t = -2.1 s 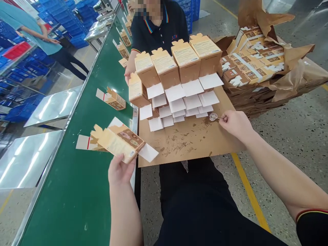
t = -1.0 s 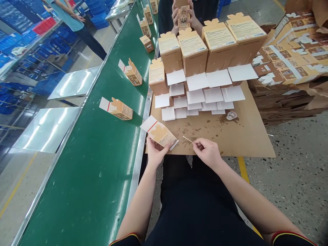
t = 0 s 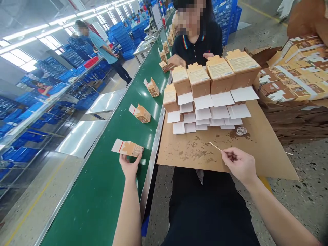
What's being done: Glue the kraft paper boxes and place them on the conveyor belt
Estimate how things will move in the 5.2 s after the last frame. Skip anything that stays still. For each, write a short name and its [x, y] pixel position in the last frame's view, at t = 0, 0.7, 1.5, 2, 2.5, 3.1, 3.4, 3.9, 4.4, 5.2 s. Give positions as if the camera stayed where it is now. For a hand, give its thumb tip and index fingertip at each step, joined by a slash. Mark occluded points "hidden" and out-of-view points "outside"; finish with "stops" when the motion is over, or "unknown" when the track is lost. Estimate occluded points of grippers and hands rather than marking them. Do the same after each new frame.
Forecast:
glue swab stick: [216, 147] [233, 151] [247, 129] [248, 133] [253, 135] [195, 160] [190, 164] [204, 155] [215, 154] [254, 138]
kraft paper box: [130, 149] [158, 91] stops
kraft paper box: hidden [160, 86] [140, 87] [164, 147] [166, 139] [164, 146] [165, 146] [175, 153] [129, 154] [139, 133]
left hand: [139, 154]/[124, 155] [145, 85]/[148, 91] [150, 111]/[139, 97] [163, 165]/[162, 155] [161, 141]/[163, 144] [170, 153]/[164, 145] [173, 152]/[165, 146] [184, 160]/[169, 154] [143, 155]/[125, 155] [164, 94]/[166, 97]
right hand: [222, 151]/[223, 157] [239, 157]/[238, 163] [251, 133]/[253, 138] [253, 136]/[254, 139] [262, 142]/[262, 143] [203, 164]/[203, 169] [196, 166]/[197, 172] [209, 160]/[209, 164] [219, 159]/[220, 164] [261, 147]/[262, 149]

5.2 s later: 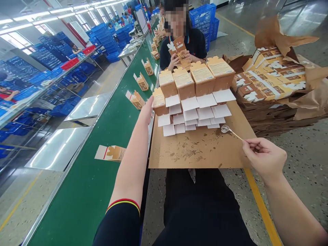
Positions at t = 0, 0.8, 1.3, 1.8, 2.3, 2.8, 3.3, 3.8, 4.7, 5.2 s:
glue swab stick: [235, 135] [231, 132] [207, 144] [185, 162] [196, 153] [200, 152] [215, 143] [221, 144] [220, 143] [232, 129]
kraft paper box: [159, 101] [161, 152] [156, 148] [157, 148] [168, 155] [129, 156] [123, 147] stops
kraft paper box: hidden hidden hidden hidden hidden hidden hidden [158, 101] [160, 99] [154, 147]
left hand: [152, 96]/[155, 100] [163, 159]/[159, 150] [162, 153]/[154, 150] [164, 154]/[154, 150] [177, 161]/[166, 156] [143, 155]/[127, 155] [125, 153]/[115, 150] [164, 114]/[161, 111] [160, 97]/[159, 100] [151, 155]/[151, 143]
right hand: [241, 141]/[242, 144] [236, 137]/[235, 138] [213, 149]/[213, 151] [191, 164]/[192, 169] [202, 158]/[202, 162] [205, 156]/[205, 161] [219, 148]/[220, 152] [227, 150]/[227, 153] [226, 148]/[226, 151] [238, 135]/[238, 137]

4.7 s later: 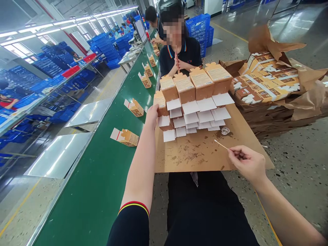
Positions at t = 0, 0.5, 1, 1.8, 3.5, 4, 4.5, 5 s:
glue swab stick: [221, 145] [232, 131] [218, 141] [196, 157] [222, 147] [232, 133] [231, 133] [186, 168]
kraft paper box: [160, 104] [157, 150] [161, 154] [169, 155] [137, 122] stops
kraft paper box: hidden hidden hidden hidden hidden [139, 116] [163, 146] [162, 147]
left hand: [161, 102]/[159, 105] [154, 159]/[153, 147] [165, 157]/[159, 150] [176, 161]/[162, 154] unknown
right hand: [227, 150]/[228, 153] [239, 137]/[239, 139] unknown

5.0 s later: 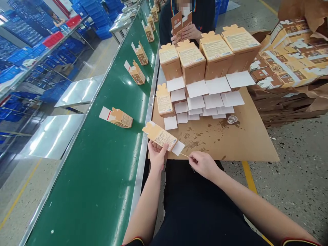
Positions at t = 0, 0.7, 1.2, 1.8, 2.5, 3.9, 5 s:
glue swab stick: [184, 155] [203, 145] [211, 139] [213, 140] [183, 155] [209, 141] [224, 140]
kraft paper box: [160, 136] [167, 144] [136, 88] stops
kraft paper box: hidden hidden hidden [156, 103] [153, 141] [112, 145] [118, 126]
kraft paper box: hidden hidden hidden hidden [155, 102] [155, 102] [148, 117]
left hand: [166, 143]/[156, 137] [169, 151]/[157, 145] [119, 153]/[92, 158] [156, 108]/[156, 107] [162, 143]/[156, 139] [124, 152]/[105, 156] [147, 123]/[138, 118]
right hand: [191, 157]/[192, 163] [209, 149]/[209, 154] [215, 144]/[215, 148] [220, 146]/[219, 151] [189, 158]/[190, 164] [214, 146]/[215, 151] [230, 145]/[229, 149]

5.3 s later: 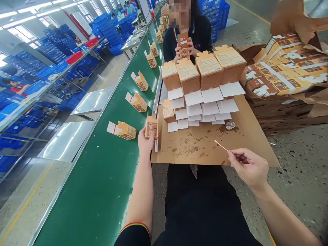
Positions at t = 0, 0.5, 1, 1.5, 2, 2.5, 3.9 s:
glue swab stick: [222, 146] [238, 128] [235, 128] [185, 158] [197, 149] [206, 147] [236, 128]
kraft paper box: [151, 128] [160, 143] [154, 144] [159, 143] [171, 147] [123, 147] [130, 110]
kraft paper box: hidden hidden hidden [162, 101] [162, 101] [162, 101] [159, 138]
left hand: [154, 132]/[147, 128] [155, 142]/[145, 136] [151, 148]/[149, 141] [169, 145]/[157, 139] [181, 152]/[167, 146] [140, 146]/[122, 147] [162, 144]/[159, 137]
right hand: [227, 152]/[227, 155] [240, 132]/[242, 135] [239, 135]/[239, 137] [191, 160]/[193, 166] [203, 153]/[203, 157] [210, 151]/[210, 156] [238, 130]/[241, 134]

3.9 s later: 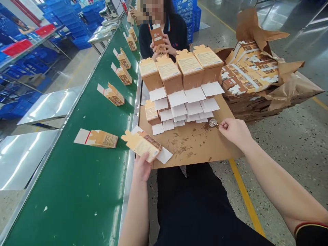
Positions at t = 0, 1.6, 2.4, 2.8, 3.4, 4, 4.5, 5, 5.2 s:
glue swab stick: [217, 124] [196, 147] [216, 137] [220, 126] [218, 124] [176, 158] [191, 148] [197, 144] [197, 140]
kraft paper box: [143, 144] hidden [112, 114] stops
kraft paper box: hidden hidden [145, 102] [143, 102] [147, 144] [152, 141] [162, 148] [108, 151] [102, 154]
right hand: [219, 126]/[222, 129] [200, 151]/[200, 154] [222, 143]/[221, 145] [223, 132]/[224, 134] [219, 126]/[224, 129] [181, 160]/[182, 166] [196, 151]/[196, 156] [201, 148]/[202, 152] [202, 143]/[203, 148]

